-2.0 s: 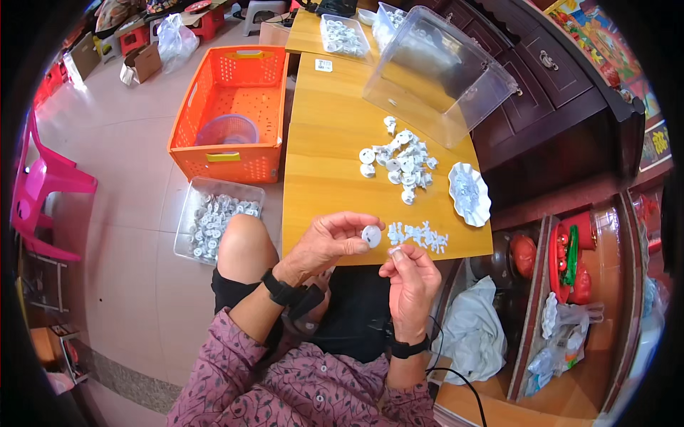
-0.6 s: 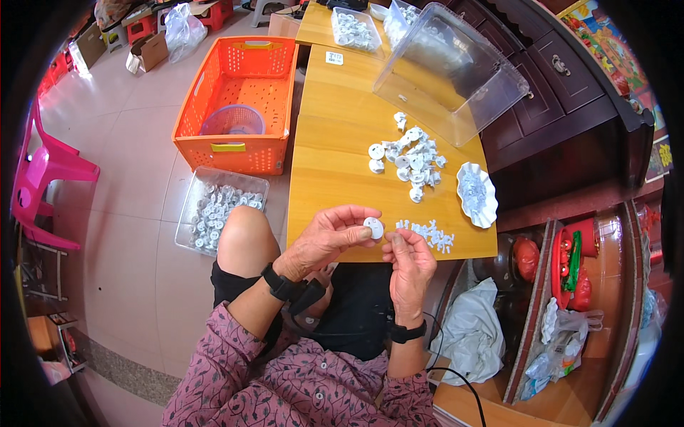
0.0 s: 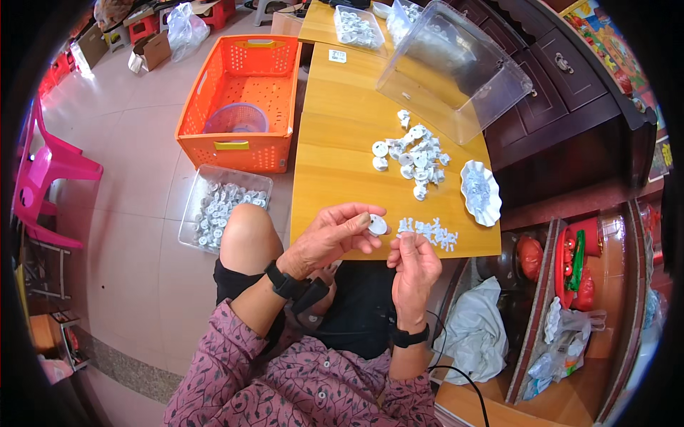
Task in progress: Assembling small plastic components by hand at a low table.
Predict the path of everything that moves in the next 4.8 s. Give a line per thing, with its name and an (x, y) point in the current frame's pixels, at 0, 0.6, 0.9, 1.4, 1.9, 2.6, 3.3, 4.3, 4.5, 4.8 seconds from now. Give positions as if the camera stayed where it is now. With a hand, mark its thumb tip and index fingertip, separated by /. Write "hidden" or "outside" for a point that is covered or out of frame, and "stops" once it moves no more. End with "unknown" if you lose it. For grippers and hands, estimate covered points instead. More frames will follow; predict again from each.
white round plastic cap: (377, 225) (380, 235) (380, 235) (380, 237) (379, 239) (380, 240) (379, 251) (288, 206) hidden hidden
small white plastic pin: (404, 235) (393, 239) (390, 239) hidden hidden hidden hidden hidden hidden hidden
left hand: (363, 217)/(381, 212) (366, 230)/(385, 218) (367, 231)/(385, 219) (371, 236)/(387, 221) (373, 232)/(387, 226) (373, 231)/(386, 227) (376, 240)/(388, 234) (274, 200)/(285, 194) (225, 188)/(228, 188) (239, 194)/(239, 187)
right hand: (407, 237)/(400, 238) (393, 243)/(395, 241) (390, 242)/(394, 240) (389, 242)/(395, 241) (388, 245)/(393, 241) (388, 246)/(393, 245) (387, 251)/(390, 251) (365, 253)/(367, 251) (379, 262)/(382, 262) (413, 245)/(415, 240)

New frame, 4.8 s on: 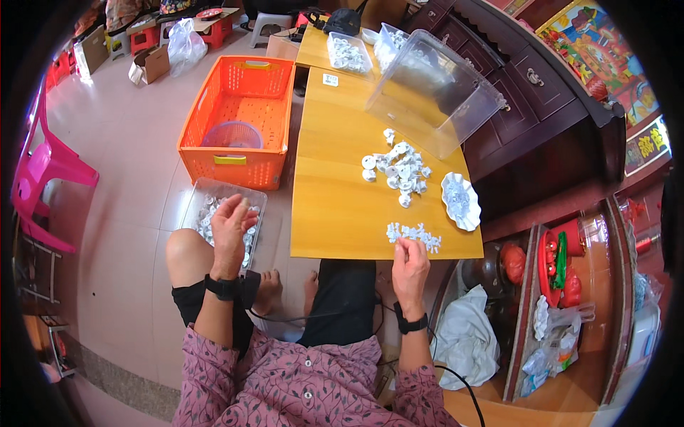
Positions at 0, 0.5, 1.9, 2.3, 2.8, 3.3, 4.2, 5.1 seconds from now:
white round plastic cap: hidden hidden (351, 214) (349, 218) (346, 225) (342, 231) stops
bunch of white plastic caps: hidden (403, 180) (357, 192) stops
left hand: (242, 201)/(240, 196) (299, 214)/(300, 208) (327, 229)/(327, 218) (347, 236)/(358, 214) (343, 233)/(348, 224) (338, 235)/(343, 224) stops
right hand: (400, 247)/(401, 242) (399, 210)/(398, 191) (409, 232)/(406, 213) (395, 240)/(391, 228) (397, 254)/(391, 238) (389, 260)/(381, 241) (391, 259)/(388, 245) (379, 267)/(384, 249)

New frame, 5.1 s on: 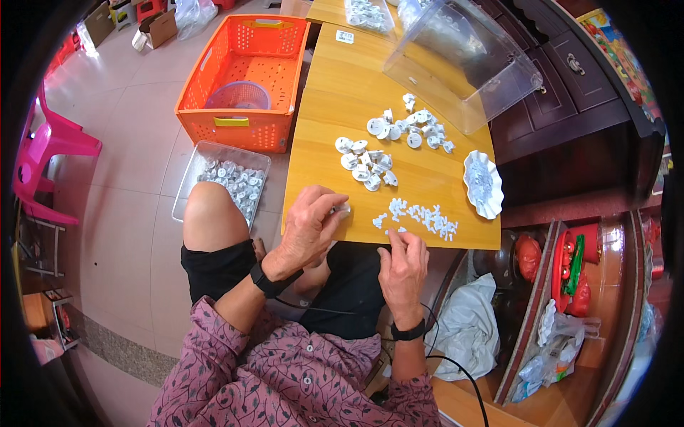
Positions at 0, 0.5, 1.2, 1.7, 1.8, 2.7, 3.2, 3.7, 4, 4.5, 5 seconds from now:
white round plastic cap: (342, 209) (348, 212) (358, 228) (362, 234) (362, 234) (362, 237) (360, 237) (355, 236) (357, 240) (307, 192) hidden
small white plastic pin: (388, 232) (384, 235) (376, 242) (371, 237) (371, 237) hidden hidden hidden hidden hidden hidden
left hand: (341, 212)/(344, 198) (336, 208)/(350, 196) (343, 225)/(359, 212) (348, 235)/(361, 219) (349, 236)/(361, 219) (353, 243)/(363, 227) (351, 242)/(361, 228) (348, 242)/(358, 228) (349, 245)/(360, 231) (302, 194)/(308, 183) (238, 176)/(228, 171)
right hand: (386, 251)/(393, 231) (391, 246)/(394, 242) (383, 243)/(383, 234) (375, 240)/(376, 235) (374, 240)/(375, 237) (370, 241)/(375, 242) (369, 242)/(373, 243) (365, 240)/(368, 242) (366, 240)/(369, 243) (309, 336)/(306, 331) (309, 367)/(312, 353)

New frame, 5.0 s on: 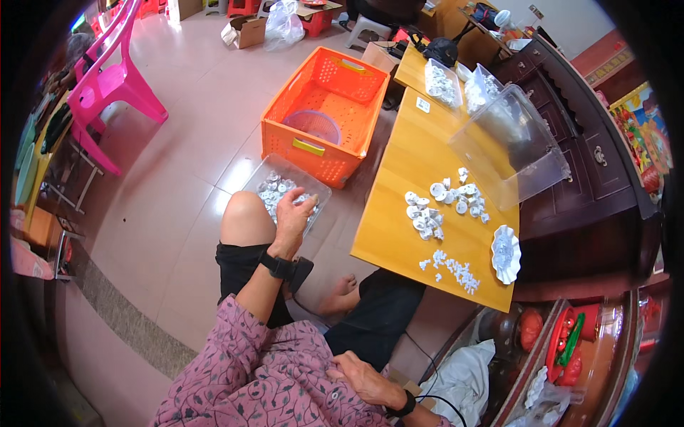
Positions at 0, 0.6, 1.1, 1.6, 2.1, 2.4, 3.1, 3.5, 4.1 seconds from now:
left hand: (315, 196)/(303, 189) (346, 219)/(346, 218) (352, 227)/(351, 228) (342, 224)/(344, 224) (357, 222)/(358, 216) (369, 224)/(370, 218) (368, 227)/(367, 221) stops
right hand: (330, 374)/(334, 363) (327, 380)/(323, 374) (319, 393)/(310, 380) (289, 371)/(294, 369) (305, 377)/(294, 371) (314, 377)/(299, 370) (332, 362)/(331, 358) (306, 348)/(307, 343) (319, 378)/(320, 369)

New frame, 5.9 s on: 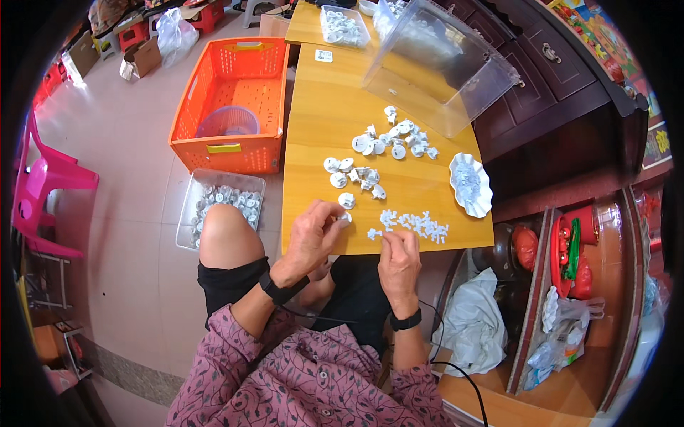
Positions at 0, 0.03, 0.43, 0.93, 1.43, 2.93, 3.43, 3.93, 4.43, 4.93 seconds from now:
white round plastic cap: (345, 218) (346, 217) (346, 216) (351, 229) (345, 235) (348, 250) (344, 254) (346, 252) (337, 253) (323, 247)
small white plastic pin: hidden hidden hidden hidden (375, 250) (357, 252) hidden hidden hidden hidden
left hand: (344, 222)/(343, 215) (344, 221)/(343, 211) (340, 217)/(350, 205) (337, 223)/(353, 216) (333, 235)/(349, 218) (344, 264)/(354, 240) (343, 268)/(355, 247) (344, 265)/(353, 243) (334, 265)/(344, 242) (320, 258)/(328, 235)
right hand: (387, 242)/(385, 231) (388, 242)/(386, 231) (387, 250)/(388, 237) (387, 257)/(388, 250) (381, 251)/(377, 247) (359, 255)/(367, 245) (355, 258)/(362, 247) (357, 257)/(362, 257) (346, 255)/(350, 256) (345, 251)/(346, 252)

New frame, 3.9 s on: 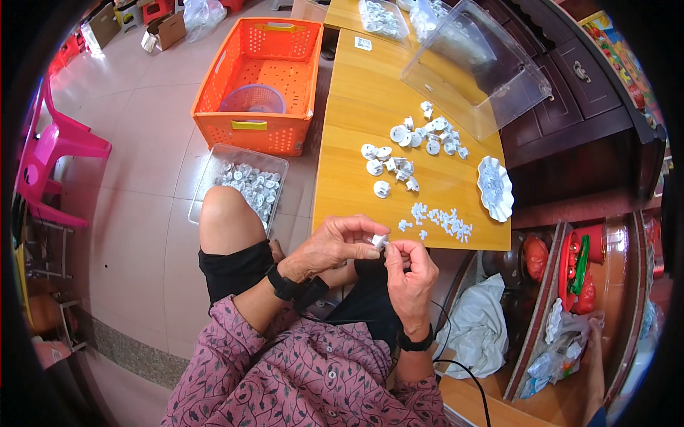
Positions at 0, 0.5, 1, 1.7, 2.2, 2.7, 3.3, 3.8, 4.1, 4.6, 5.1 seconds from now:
white round plastic cap: (378, 241) (370, 241) (357, 234) hidden hidden hidden hidden hidden hidden hidden hidden
white round plastic cap: (382, 189) (382, 189) (382, 189) (382, 189) (379, 195) (376, 200) (383, 233) (383, 245) (384, 250) (384, 254) (380, 259)
left hand: (375, 254)/(387, 232) (366, 254)/(378, 231) (352, 244)/(363, 222) (324, 195)/(323, 182) (382, 199)/(384, 188) (373, 203)/(375, 194) (367, 226)/(382, 218) (367, 241)/(379, 230) (370, 248)/(381, 234) (373, 255)/(384, 242) unknown
right hand: (389, 248)/(394, 247) (379, 245)/(382, 246) (378, 240)/(377, 242) (424, 235)/(426, 234) (414, 234)/(414, 226) (410, 249)/(414, 236) (404, 253)/(405, 248) (395, 254)/(405, 239) (392, 255)/(406, 237) (391, 259)/(404, 240) (388, 260)/(400, 240)

